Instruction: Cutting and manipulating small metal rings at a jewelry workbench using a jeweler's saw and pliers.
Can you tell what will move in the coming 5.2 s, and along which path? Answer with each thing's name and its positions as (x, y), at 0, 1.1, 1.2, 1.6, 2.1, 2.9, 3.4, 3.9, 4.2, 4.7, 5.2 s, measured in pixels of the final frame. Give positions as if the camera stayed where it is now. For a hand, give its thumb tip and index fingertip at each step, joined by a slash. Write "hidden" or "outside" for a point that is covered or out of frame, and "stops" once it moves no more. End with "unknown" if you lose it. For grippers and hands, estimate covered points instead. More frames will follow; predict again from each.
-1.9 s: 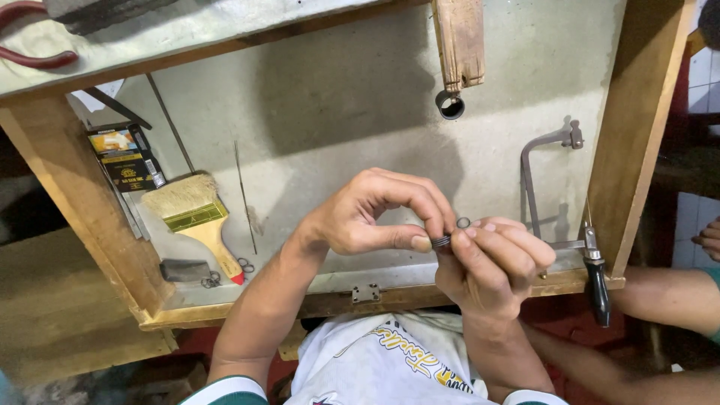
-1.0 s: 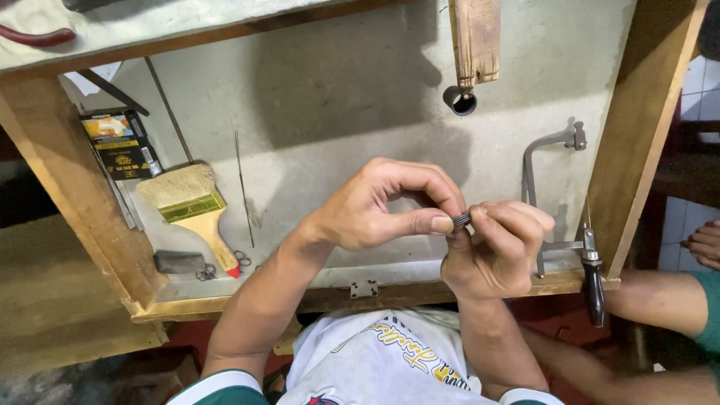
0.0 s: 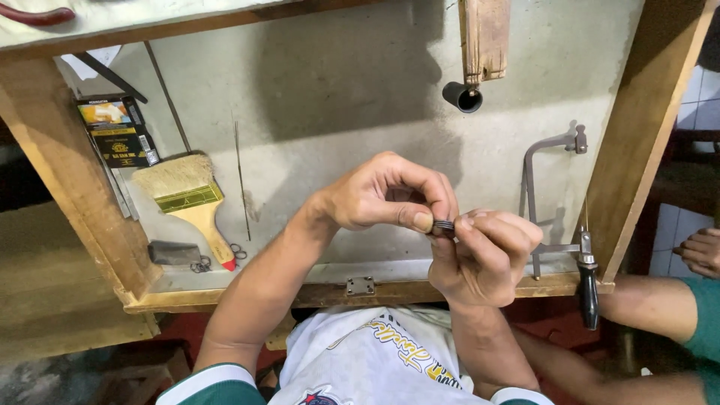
short dark wire coil: (443, 227) (457, 215) (456, 216) (438, 229) (436, 231) (445, 168) (422, 135) (452, 186) hidden hidden hidden
long black wire coil: (462, 97) (462, 97) (462, 97) (462, 97) (462, 97) (462, 97) (460, 138) (474, 212) (482, 212) (484, 216) (485, 221)
left hand: (437, 224)/(446, 224) (449, 218)/(451, 218) (448, 219)/(451, 218) (435, 226)/(442, 226) (433, 231)/(441, 228) (439, 178)/(442, 168) (416, 148)/(419, 140) (440, 197)/(445, 189) (443, 205)/(449, 197) (445, 210)/(449, 202) (442, 214)/(449, 206)
right hand: (439, 234)/(463, 220) (443, 223)/(472, 207) (443, 223)/(471, 208) (437, 223)/(459, 224) (433, 231)/(455, 223) (495, 205)/(506, 184) (456, 139)/(475, 115) (451, 222)/(463, 186) (459, 219)/(475, 191) (460, 220)/(477, 195) (459, 225)/(476, 202)

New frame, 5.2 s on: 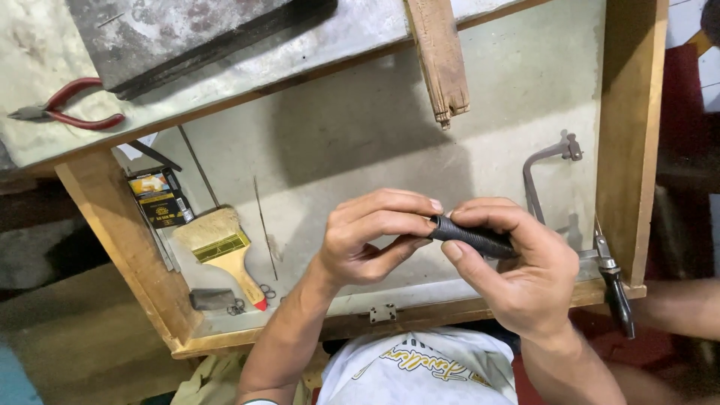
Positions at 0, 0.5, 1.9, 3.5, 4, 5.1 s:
long black wire coil: (471, 236) (473, 242) (465, 254) (457, 272) (458, 300) (462, 262)
thin metal needle file: hidden hidden hidden hidden (670, 276) (610, 287)
left hand: (428, 235)/(431, 227) (425, 238)/(430, 234) (413, 244)/(425, 244) (422, 271)/(428, 262) (417, 281)/(423, 290) (433, 252)/(439, 245)
right hand: (450, 243)/(462, 220) (449, 247)/(462, 225) (442, 264)/(458, 237) unknown

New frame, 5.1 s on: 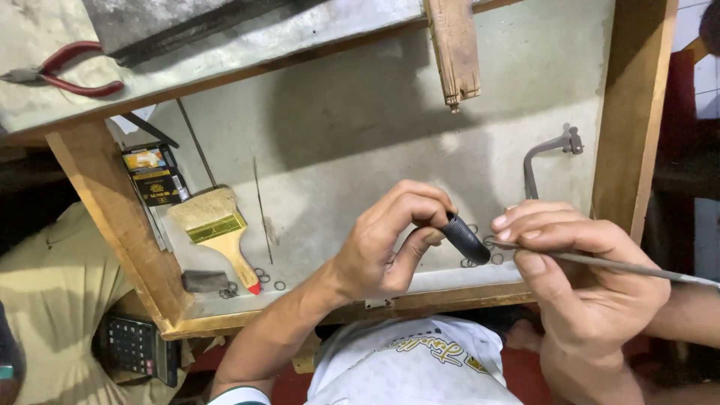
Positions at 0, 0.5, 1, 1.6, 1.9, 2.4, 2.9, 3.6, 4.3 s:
long black wire coil: (464, 239) (468, 245) (470, 252) (472, 252) (474, 252) (471, 251) (471, 250) (476, 247) (475, 255)
thin metal needle file: (608, 264) (589, 273) (593, 271) (593, 272) (597, 273) (598, 275) (600, 275) (605, 266) (555, 309)
left hand: (435, 228)/(441, 223) (440, 225)/(447, 221) (447, 229)/(454, 227) stops
right hand: (524, 250)/(533, 243) (488, 239)/(500, 239) (487, 235)/(510, 239) (485, 233)/(509, 239) (484, 234)/(509, 242) (484, 234)/(508, 241) (481, 236)/(505, 241) (483, 234)/(506, 238) (503, 266)/(505, 233)

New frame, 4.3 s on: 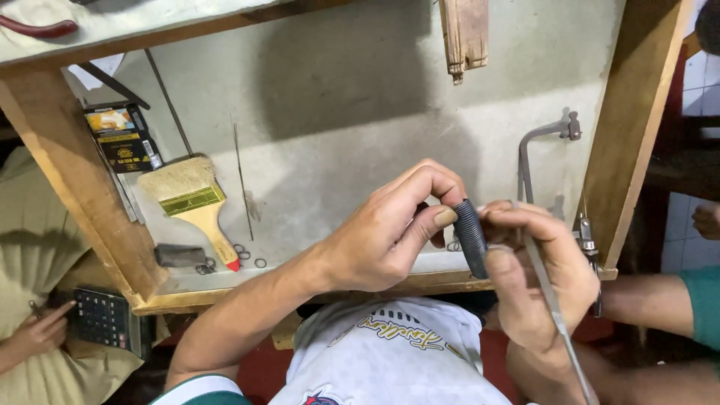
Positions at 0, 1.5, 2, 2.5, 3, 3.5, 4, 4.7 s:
short dark wire coil: hidden hidden hidden hidden hidden hidden (458, 129) (409, 32)
long black wire coil: (471, 239) (477, 252) (474, 273) (473, 271) (479, 224) (477, 221) (485, 213) (492, 205)
thin metal needle file: (549, 298) (527, 312) (513, 314) (515, 313) (553, 289) (553, 278) (566, 279) (565, 270)
left hand: (446, 208)/(453, 211) (451, 219)/(460, 225) (447, 239)/(453, 238) (445, 237)/(453, 236) (461, 205)/(465, 207) (457, 198)/(461, 201) (445, 139)/(450, 132) outside
right hand: (499, 251)/(502, 217) (462, 252)/(493, 239) (448, 265)/(484, 256) (448, 265)/(482, 253) (469, 232)/(493, 214) (472, 226)/(493, 207) (486, 224)/(503, 204) (496, 221)/(508, 202)

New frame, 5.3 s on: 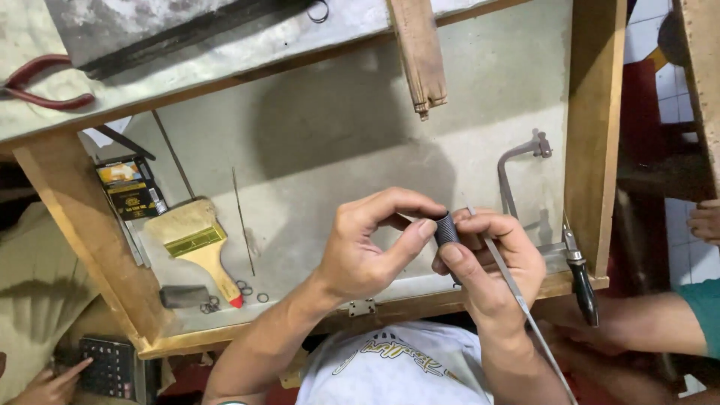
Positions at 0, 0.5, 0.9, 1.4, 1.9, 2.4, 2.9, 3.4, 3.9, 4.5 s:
long black wire coil: (448, 239) (434, 237) (437, 245) (444, 244) (451, 250) stops
thin metal needle file: (520, 301) (503, 288) (521, 297) (540, 305) (553, 305) (539, 313) (550, 316) stops
left hand: (430, 224)/(438, 212) (413, 224)/(418, 222) (419, 228)/(423, 228) (429, 230)/(431, 229) (435, 233)/(437, 233) (436, 237)/(441, 236) stops
right hand: (450, 248)/(465, 227) (438, 249)/(456, 229) (484, 250)/(492, 213) (474, 256)/(479, 238) (470, 253)/(483, 248) (470, 260)/(483, 255) (474, 262)/(497, 265) (471, 256)/(496, 269) stops

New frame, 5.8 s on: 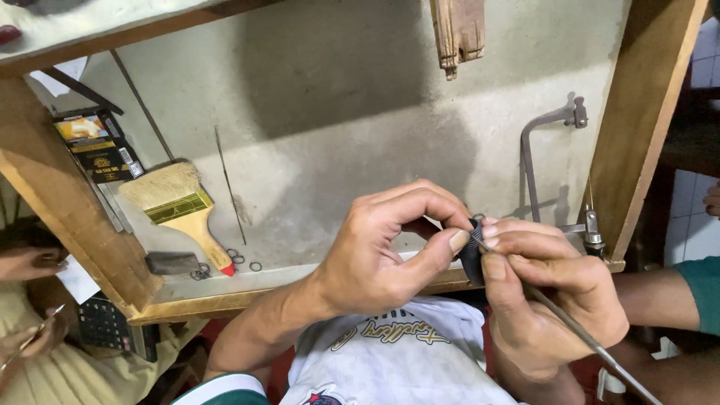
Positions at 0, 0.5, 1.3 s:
long black wire coil: (472, 252) (469, 246) (467, 232)
right hand: (493, 253)/(521, 267) (488, 258)/(513, 265) (477, 249)/(503, 255)

